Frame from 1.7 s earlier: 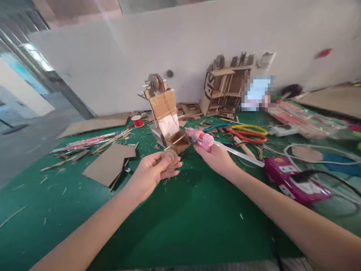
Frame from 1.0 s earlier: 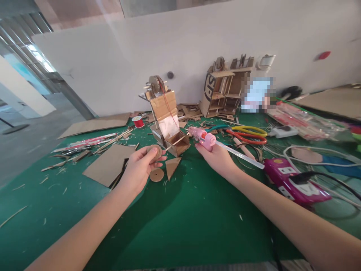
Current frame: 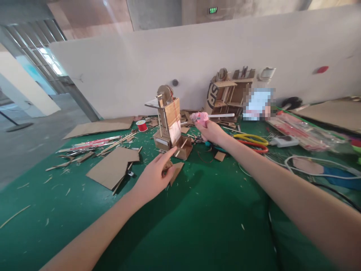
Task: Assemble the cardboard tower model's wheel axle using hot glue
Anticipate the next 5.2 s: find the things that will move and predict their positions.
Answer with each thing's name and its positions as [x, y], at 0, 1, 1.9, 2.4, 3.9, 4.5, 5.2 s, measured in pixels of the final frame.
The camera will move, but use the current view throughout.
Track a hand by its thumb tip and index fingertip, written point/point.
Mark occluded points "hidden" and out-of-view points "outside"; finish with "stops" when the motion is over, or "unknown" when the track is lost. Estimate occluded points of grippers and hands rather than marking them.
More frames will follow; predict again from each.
layered cardboard wheel: [167, 167] hidden [151, 155] [151, 153] hidden [147, 148] [146, 149]
left hand: [173, 166]/[177, 148] [159, 155]/[163, 150] [158, 153]/[161, 143] [158, 155]/[157, 152] unknown

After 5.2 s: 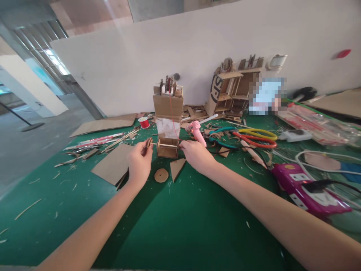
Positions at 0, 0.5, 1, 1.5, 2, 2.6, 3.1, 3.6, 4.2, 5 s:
cardboard tower model: [168, 119] [164, 118] [166, 120] [163, 119] [167, 121] [164, 122] [163, 121] [168, 120] [161, 123] [166, 124]
left hand: [153, 146]/[152, 141] [154, 144]/[154, 143] [155, 146]/[154, 144] [154, 145]/[153, 145] [154, 145]/[153, 144] [154, 149]/[154, 151] [150, 144]/[151, 148] [152, 144]/[150, 145] [154, 147]/[150, 155] [156, 149]/[155, 151]
right hand: [185, 148]/[180, 149] [184, 146]/[182, 147] [181, 144]/[182, 150] [187, 149]/[183, 151] [179, 151]/[181, 159] [187, 153]/[182, 155] [181, 155]/[177, 159] [178, 153]/[181, 162] [182, 150]/[182, 156] [183, 150]/[186, 160]

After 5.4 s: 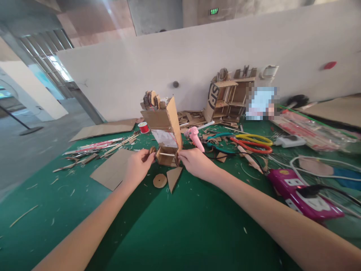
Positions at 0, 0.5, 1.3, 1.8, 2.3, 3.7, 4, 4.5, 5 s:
cardboard tower model: [163, 129] [163, 128] [163, 129] [163, 127] [164, 131] [154, 128] [152, 132] stops
layered cardboard wheel: [151, 153] [152, 151] [150, 153] [150, 150] [151, 157] [166, 157] [171, 155] [173, 153] [173, 153]
left hand: [155, 154]/[154, 158] [155, 152]/[154, 155] [154, 156]/[150, 160] [154, 156]/[152, 147] [161, 162]/[160, 156] [169, 159]/[171, 156] [133, 140]/[136, 137] unknown
right hand: [181, 157]/[182, 164] [182, 153]/[181, 157] [181, 156]/[180, 160] [185, 156]/[180, 156] [190, 154]/[187, 152] [175, 156]/[173, 157] [177, 155]/[175, 154] [183, 157]/[179, 151] [184, 150]/[180, 144]

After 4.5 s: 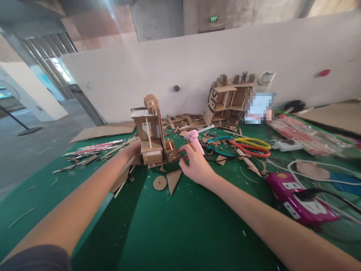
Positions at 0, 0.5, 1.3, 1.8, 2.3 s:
short thin stick: hidden hidden [191, 158] [181, 163] [181, 162]
right hand: [183, 159]/[179, 154] [184, 153]/[180, 147] [184, 165]/[180, 172] [186, 169]/[180, 169] [186, 169]/[181, 173]

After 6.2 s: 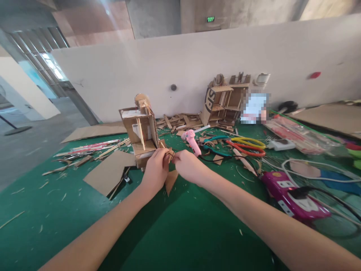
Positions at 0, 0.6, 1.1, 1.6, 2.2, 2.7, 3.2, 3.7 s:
short thin stick: [173, 156] [171, 156] [169, 158] [185, 158] [193, 159] stops
small pale wooden stick: hidden hidden hidden hidden hidden hidden [227, 123] [231, 113]
left hand: [167, 156]/[172, 155] [167, 155]/[171, 152] [163, 154]/[168, 150] [171, 156]/[173, 157] [168, 156]/[171, 152] [170, 158]/[170, 152] [175, 163]/[178, 158] [179, 168]/[179, 167]
right hand: [171, 166]/[171, 168] [180, 170]/[176, 166] [172, 166]/[170, 167] [198, 167]/[194, 164] [210, 159]/[208, 160] [233, 135]/[235, 131] [235, 128]/[234, 127] [232, 117]/[234, 119]

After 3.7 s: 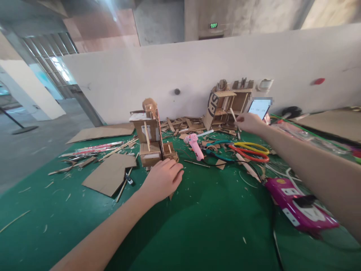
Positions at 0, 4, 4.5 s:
long wooden skewer: hidden [117, 140] [118, 155]
left hand: [181, 171]/[181, 170] [115, 145]/[112, 147] [121, 165]/[121, 154]
right hand: [235, 121]/[236, 123] [215, 185]/[217, 186] [216, 185]/[217, 187]

